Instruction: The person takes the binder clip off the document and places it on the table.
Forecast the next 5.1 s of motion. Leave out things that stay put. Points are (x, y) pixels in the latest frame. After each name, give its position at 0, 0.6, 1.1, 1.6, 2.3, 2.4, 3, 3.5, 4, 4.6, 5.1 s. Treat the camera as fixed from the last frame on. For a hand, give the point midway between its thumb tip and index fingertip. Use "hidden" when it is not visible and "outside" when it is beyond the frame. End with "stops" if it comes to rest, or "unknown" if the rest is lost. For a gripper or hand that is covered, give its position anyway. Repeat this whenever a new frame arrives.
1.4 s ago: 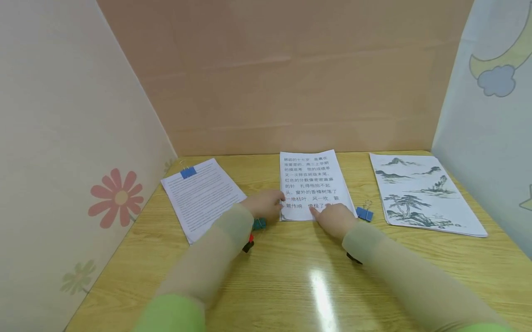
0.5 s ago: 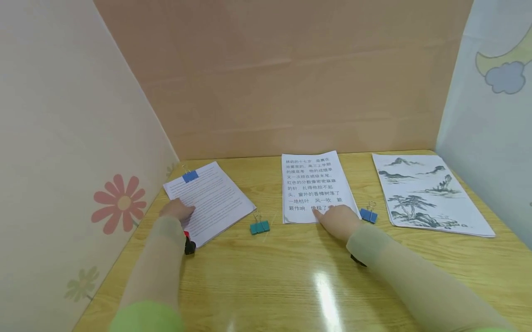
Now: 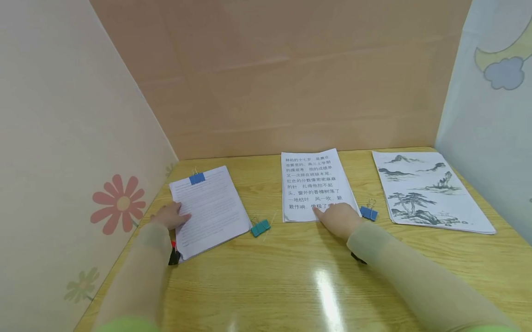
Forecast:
white document with small printed text: (209, 210) (222, 226) (230, 239) (235, 254) (236, 253) (236, 253) (230, 252) (235, 249) (266, 245) (293, 247) (303, 252)
blue binder clip: (197, 178) (216, 187) (230, 196) (238, 203) (237, 202) (237, 202) (221, 196) (222, 189) (251, 184) (279, 184) (288, 190)
left hand: (186, 212) (200, 223) (210, 233) (215, 246) (215, 246) (215, 246) (217, 204) (224, 187) (255, 169) (285, 161) (295, 169)
right hand: (325, 216) (326, 217) (322, 209) (281, 200) (268, 198) (267, 197) (257, 195) (262, 187) (294, 182) (322, 183) (333, 187)

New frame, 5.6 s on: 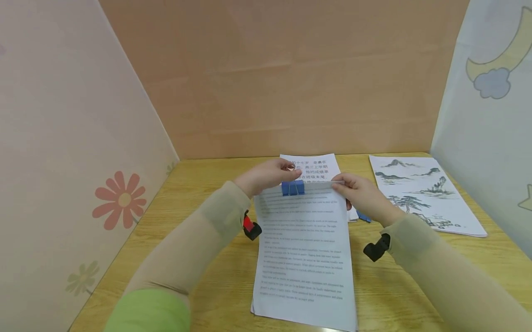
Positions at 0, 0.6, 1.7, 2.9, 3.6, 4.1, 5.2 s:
white document with small printed text: (304, 251) (307, 248) (308, 249) (306, 249) (307, 250) (307, 249) (261, 252)
blue binder clip: (293, 188) (300, 183) (291, 170) (218, 205) (191, 219) (183, 221) (178, 224)
left hand: (303, 171) (307, 166) (293, 153) (213, 191) (185, 208) (175, 216) (165, 215)
right hand: (336, 187) (340, 184) (341, 185) (340, 187) (340, 187) (339, 186) (290, 186)

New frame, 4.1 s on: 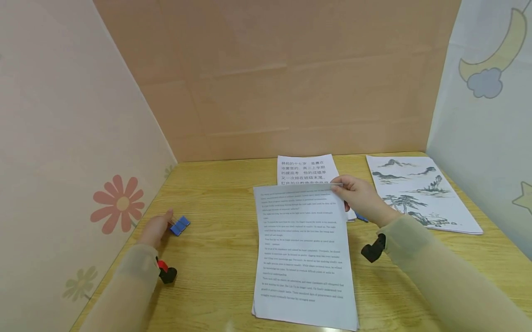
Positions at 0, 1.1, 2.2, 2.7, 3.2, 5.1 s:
white document with small printed text: (303, 252) (258, 255) (232, 246) (227, 246) (227, 244) (227, 211)
left hand: (173, 219) (163, 218) (216, 312) (212, 308) (214, 300) (210, 255)
right hand: (335, 189) (286, 189) (258, 187) (250, 189) (256, 191) (235, 265)

